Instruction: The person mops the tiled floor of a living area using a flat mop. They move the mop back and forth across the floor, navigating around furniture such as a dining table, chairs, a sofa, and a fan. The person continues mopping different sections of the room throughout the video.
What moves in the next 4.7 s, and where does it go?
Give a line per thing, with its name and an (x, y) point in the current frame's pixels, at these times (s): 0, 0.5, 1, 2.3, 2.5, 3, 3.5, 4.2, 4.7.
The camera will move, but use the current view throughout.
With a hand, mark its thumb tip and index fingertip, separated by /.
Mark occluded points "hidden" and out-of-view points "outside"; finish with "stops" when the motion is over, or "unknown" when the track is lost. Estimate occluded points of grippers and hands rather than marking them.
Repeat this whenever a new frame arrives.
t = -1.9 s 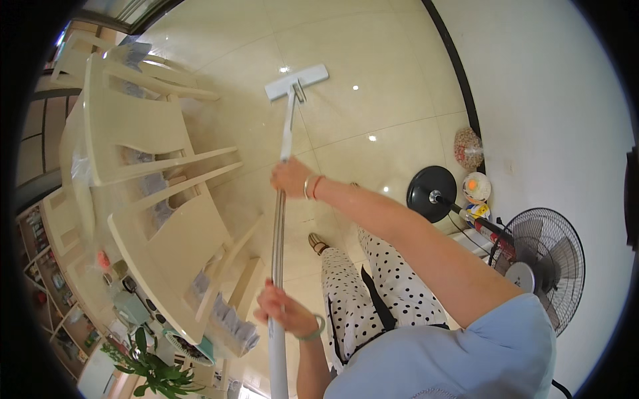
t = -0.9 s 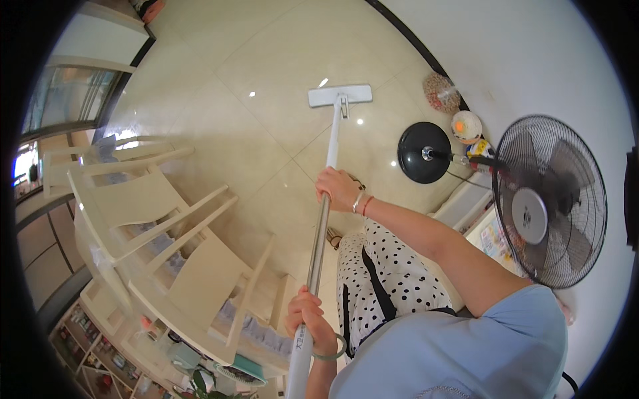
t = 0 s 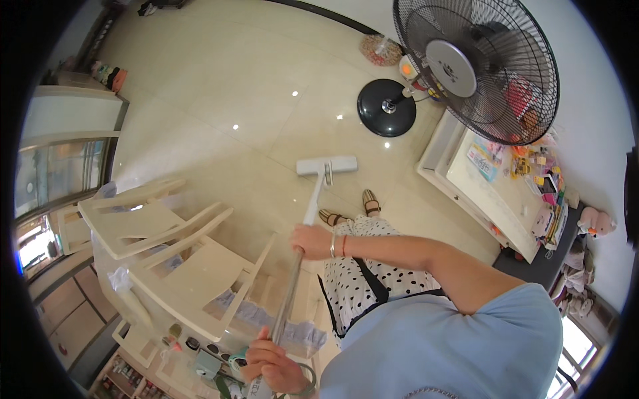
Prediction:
white flat mop with metal handle: (297, 267) (333, 206) (413, 238) (390, 279) (370, 296) (440, 305) (505, 293) (487, 281) (447, 297)
left hand: (265, 357)/(270, 361) (341, 273)/(343, 287) (461, 311)/(450, 320) (401, 349)/(392, 357) (381, 369)/(375, 377) (481, 379)/(468, 382) (520, 319)/(520, 319) (501, 314)/(498, 315) (483, 349)/(469, 354)
right hand: (299, 250)/(300, 250) (318, 190)/(320, 189) (373, 216)/(385, 218) (370, 244)/(376, 250) (346, 266)/(350, 269) (401, 276)/(399, 274) (488, 275)/(490, 274) (470, 261)/(472, 261) (420, 275)/(418, 274)

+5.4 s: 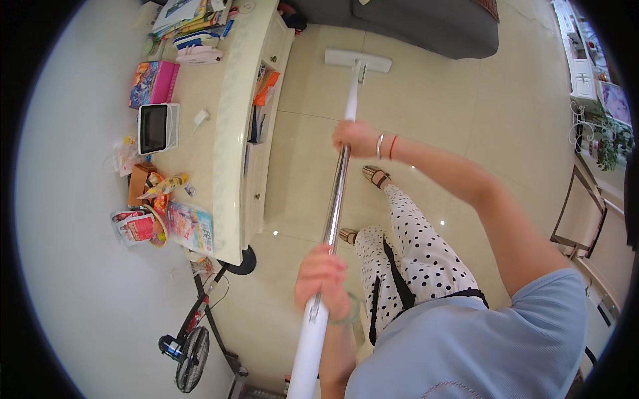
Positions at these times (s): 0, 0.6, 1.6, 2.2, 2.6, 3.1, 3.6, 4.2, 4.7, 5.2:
white flat mop with metal handle: (340, 178) (361, 166) (330, 336) (329, 201) (329, 295) (340, 354) (357, 297) (356, 321) (338, 367) (324, 365)
left hand: (329, 280)/(329, 281) (359, 238)/(359, 247) outside (341, 265)/(339, 281) (338, 360)/(340, 366) outside (380, 362)/(375, 370) (358, 378)/(357, 383) outside outside
right hand: (344, 148)/(340, 148) (359, 142)/(358, 142) (337, 311)/(337, 309) (331, 160)/(329, 162) (331, 256)/(328, 258) (343, 331)/(342, 330) (352, 256)/(354, 251) (356, 282)/(359, 276) (342, 343)/(343, 340) (330, 338)/(327, 333)

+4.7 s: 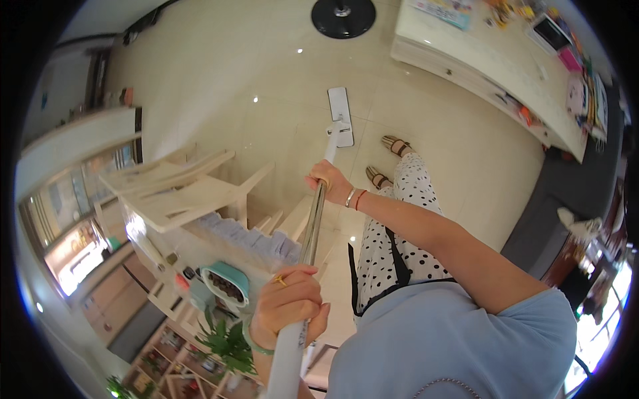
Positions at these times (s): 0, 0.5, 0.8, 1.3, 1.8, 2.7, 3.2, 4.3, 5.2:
white flat mop with metal handle: (318, 204) (326, 181) (330, 154) (304, 214) (360, 265) (377, 299) (319, 227) (371, 294) (299, 183)
left hand: (330, 305)/(313, 314) (352, 274)/(335, 292) (333, 215)/(324, 235) (304, 278)/(310, 285) (373, 332)/(376, 336) (383, 371)/(393, 368) (328, 280)/(335, 283) (381, 363)/(391, 361) (311, 225)/(314, 233)
right hand: (308, 182)/(316, 184) (325, 166)/(337, 161) (328, 130)/(335, 127) (312, 185)/(310, 186) (362, 235)/(361, 234) (385, 270)/(386, 266) (315, 194)/(314, 196) (378, 266)/(378, 265) (297, 159)/(296, 156)

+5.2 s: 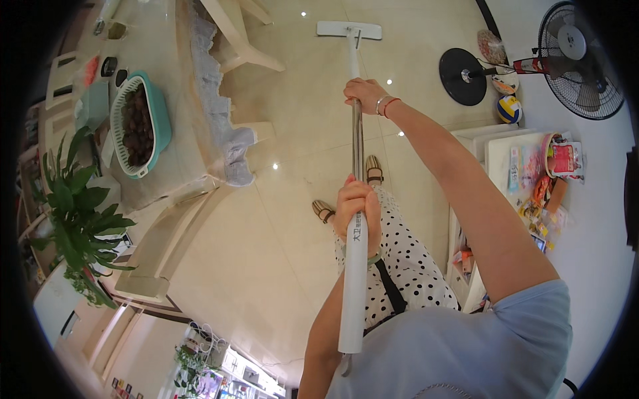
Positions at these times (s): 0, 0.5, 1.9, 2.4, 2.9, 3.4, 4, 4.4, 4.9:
white flat mop with metal handle: (357, 130) (334, 236) (407, 186) (370, 253) (273, 309) (259, 325) (334, 267) (291, 285) (229, 341)
left hand: (371, 192)/(370, 204) (316, 314)/(309, 324) (405, 256)/(402, 266) (353, 323)/(345, 333) (254, 379)/(247, 385) (255, 396)/(245, 398) (327, 332)/(319, 341) (277, 347)/(275, 355) (221, 394)/(221, 396)
right hand: (350, 103)/(353, 101) (342, 199)/(342, 199) (400, 156)/(401, 155) (371, 213)/(376, 215) (276, 273)/(286, 274) (264, 292)/(273, 289) (343, 217)/(343, 218) (305, 242)/(304, 243) (237, 315)/(238, 316)

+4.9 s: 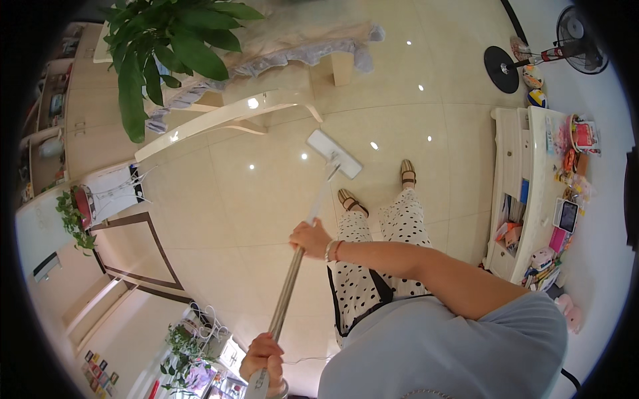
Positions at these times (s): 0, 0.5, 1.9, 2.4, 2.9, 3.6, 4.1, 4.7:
white flat mop with metal handle: (295, 267) (303, 262) (334, 265) (405, 229) (478, 166) (385, 232) (344, 274) (469, 221)
left hand: (278, 355)/(275, 360) (312, 357)/(299, 360) (358, 354)/(345, 364) (443, 312)/(423, 323) (496, 197)/(493, 202) (376, 288)/(368, 297) (379, 357)/(363, 365) (493, 263)/(486, 269)
right hand: (297, 248)/(298, 248) (304, 244)/(310, 245) (316, 242)/(323, 242) (387, 207)/(391, 206) (469, 150)/(469, 147) (385, 213)/(384, 212) (326, 249)/(335, 248) (455, 199)/(455, 198)

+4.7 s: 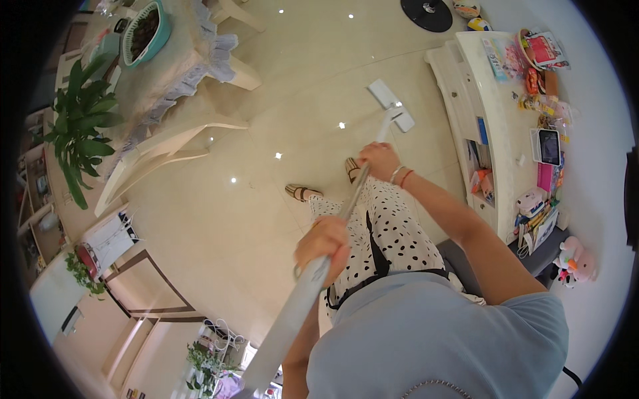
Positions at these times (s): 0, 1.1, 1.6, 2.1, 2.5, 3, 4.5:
white flat mop with metal handle: (356, 190) (251, 256) (323, 183) (396, 166) (375, 213) (247, 270) (379, 248)
left hand: (350, 244)/(336, 252) (243, 339)/(240, 345) (299, 251)/(292, 265) (392, 205)/(387, 214) (358, 260)/(350, 269) (221, 338)/(220, 344) (368, 295)/(360, 301)
right hand: (364, 166)/(363, 165) (257, 238)/(263, 236) (333, 165)/(334, 165) (396, 145)/(399, 147) (378, 190)/(381, 190) (255, 239)/(258, 239) (383, 224)/(384, 223)

